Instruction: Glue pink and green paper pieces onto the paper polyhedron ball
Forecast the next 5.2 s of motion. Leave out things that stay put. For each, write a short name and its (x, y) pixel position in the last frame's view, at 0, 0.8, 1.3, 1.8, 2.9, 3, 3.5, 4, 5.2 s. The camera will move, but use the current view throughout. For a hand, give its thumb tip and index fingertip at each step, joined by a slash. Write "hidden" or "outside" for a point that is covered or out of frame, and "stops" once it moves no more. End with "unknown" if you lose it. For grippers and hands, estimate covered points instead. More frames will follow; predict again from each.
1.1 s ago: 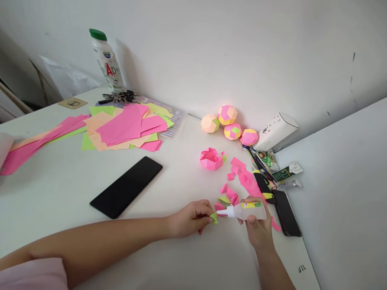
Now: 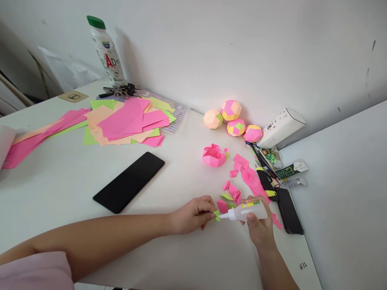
small glue bottle with white nozzle: (248, 211) (246, 207) (245, 207) (248, 204) (249, 205) (247, 205) (264, 199) (237, 171) hidden
folded green paper piece: (217, 216) (218, 214) (217, 217) (218, 215) (218, 213) (218, 213) (219, 208) (207, 183) (217, 200)
unfinished pink paper polyhedron ball: (214, 156) (214, 156) (214, 156) (214, 156) (214, 156) (214, 156) (214, 156) (214, 156) (222, 185)
left hand: (219, 217)/(216, 224) (219, 215)/(219, 219) (219, 219)/(220, 222) (219, 216)/(217, 219) (220, 215)/(218, 218) (220, 215)/(218, 218) (220, 208)/(214, 210) (208, 181)/(205, 187) (216, 195)/(216, 202)
right hand: (248, 212)/(247, 205) (251, 200)/(246, 208) (250, 201)/(245, 205) (254, 200)/(246, 198) (251, 198)/(245, 208) (251, 197)/(245, 207) (267, 179)/(251, 184) (232, 152)/(224, 164) (207, 220)/(215, 212)

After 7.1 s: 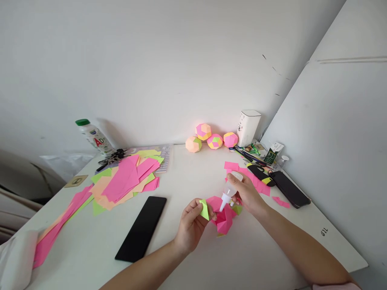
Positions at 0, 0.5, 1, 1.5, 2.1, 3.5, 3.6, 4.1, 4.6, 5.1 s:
right hand: (227, 173)/(229, 184) (227, 176)/(231, 184) (227, 176)/(231, 182) (226, 176)/(229, 183) (221, 187)/(228, 181) (220, 193)/(229, 182) (220, 193)/(229, 182) (223, 188)/(233, 179) (220, 187)/(229, 179) (224, 183)/(233, 177)

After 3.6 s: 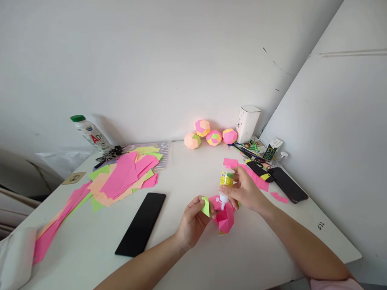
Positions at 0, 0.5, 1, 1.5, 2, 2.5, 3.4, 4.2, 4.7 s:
small glue bottle with white nozzle: (226, 184) (228, 181) (227, 182) (231, 178) (227, 181) (236, 160) (236, 169) (233, 171) (233, 171)
folded green paper piece: (206, 206) (204, 205) (204, 205) (203, 204) (202, 203) (200, 200) (200, 198) (214, 203) (232, 198)
unfinished pink paper polyhedron ball: (223, 215) (223, 214) (222, 215) (221, 213) (220, 213) (216, 205) (213, 202) (209, 197) (209, 197)
left hand: (206, 200)/(207, 209) (205, 197)/(205, 208) (204, 197)/(205, 207) (203, 196)/(205, 206) (203, 196)/(204, 206) (199, 192)/(200, 201) (199, 192)/(199, 200) (212, 204)/(217, 207) (208, 205)/(214, 206)
right hand: (220, 189)/(229, 178) (222, 184)/(232, 175) (219, 183)/(228, 175) (223, 179)/(232, 173) (220, 183)/(228, 175) (239, 156)/(240, 161) (229, 171)/(240, 167) (217, 210)/(216, 209) (234, 194)/(227, 196)

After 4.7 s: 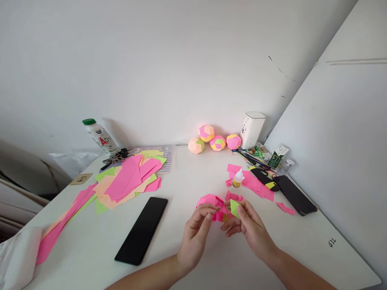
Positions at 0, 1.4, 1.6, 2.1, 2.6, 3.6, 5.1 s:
folded green paper piece: (235, 208) (238, 208) (234, 213) (229, 213) (224, 220) (217, 226) (220, 227)
unfinished pink paper polyhedron ball: (211, 206) (215, 215) (213, 220) (211, 220) (218, 230) (215, 237) (216, 235)
left hand: (210, 214)/(217, 215) (203, 200)/(213, 194) (208, 203)/(219, 200) (205, 199)/(219, 208) (211, 206)/(223, 207) (214, 204)/(223, 209) (214, 206)/(220, 207)
right hand: (238, 204)/(230, 205) (242, 206)/(236, 209) (238, 210)/(234, 215) (235, 213)/(231, 217) (229, 219)/(226, 223) (223, 229)/(218, 230) (222, 221)/(232, 223)

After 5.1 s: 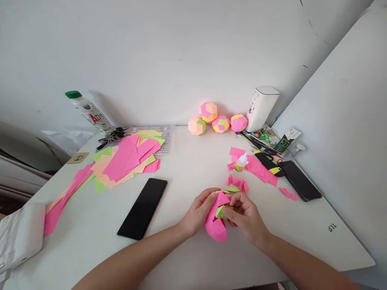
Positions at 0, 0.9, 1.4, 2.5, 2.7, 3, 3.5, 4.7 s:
folded green paper piece: (221, 212) (222, 215) (218, 203) (222, 218) (223, 222) stops
unfinished pink paper polyhedron ball: (216, 218) (217, 217) (216, 208) (228, 223) stops
left hand: (216, 191)/(221, 192) (219, 194)/(221, 192) (207, 185)/(216, 186) (224, 219)/(222, 214) (225, 225)/(221, 218) (223, 226)/(221, 218) (224, 224)/(221, 216) (228, 217)/(226, 224)
right hand: (224, 207)/(234, 208) (219, 211)/(232, 207) (223, 203)/(223, 197) (231, 219)/(225, 209) (232, 219)/(227, 210) (233, 219)/(228, 211) (233, 217)/(229, 211) (239, 219)/(235, 214)

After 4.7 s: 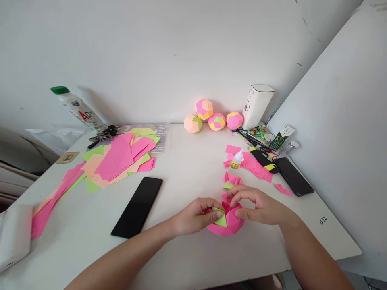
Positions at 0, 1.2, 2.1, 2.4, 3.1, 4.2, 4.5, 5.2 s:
unfinished pink paper polyhedron ball: (226, 219) (224, 220) (223, 223) (223, 223) (222, 224) (217, 230) (216, 232) (214, 232)
left hand: (223, 214)/(222, 220) (225, 209)/(217, 220) (224, 222)/(216, 220) (224, 224)/(216, 222) (223, 230)/(218, 220) (218, 229)/(210, 225) (220, 211)/(201, 217) (221, 209)/(202, 215)
right hand: (235, 214)/(231, 210) (226, 216)/(234, 218) (225, 220)/(233, 220) (225, 221)/(234, 222) (224, 223)/(234, 224) (221, 225)/(231, 225) (220, 228)/(231, 227) (218, 226)/(226, 230)

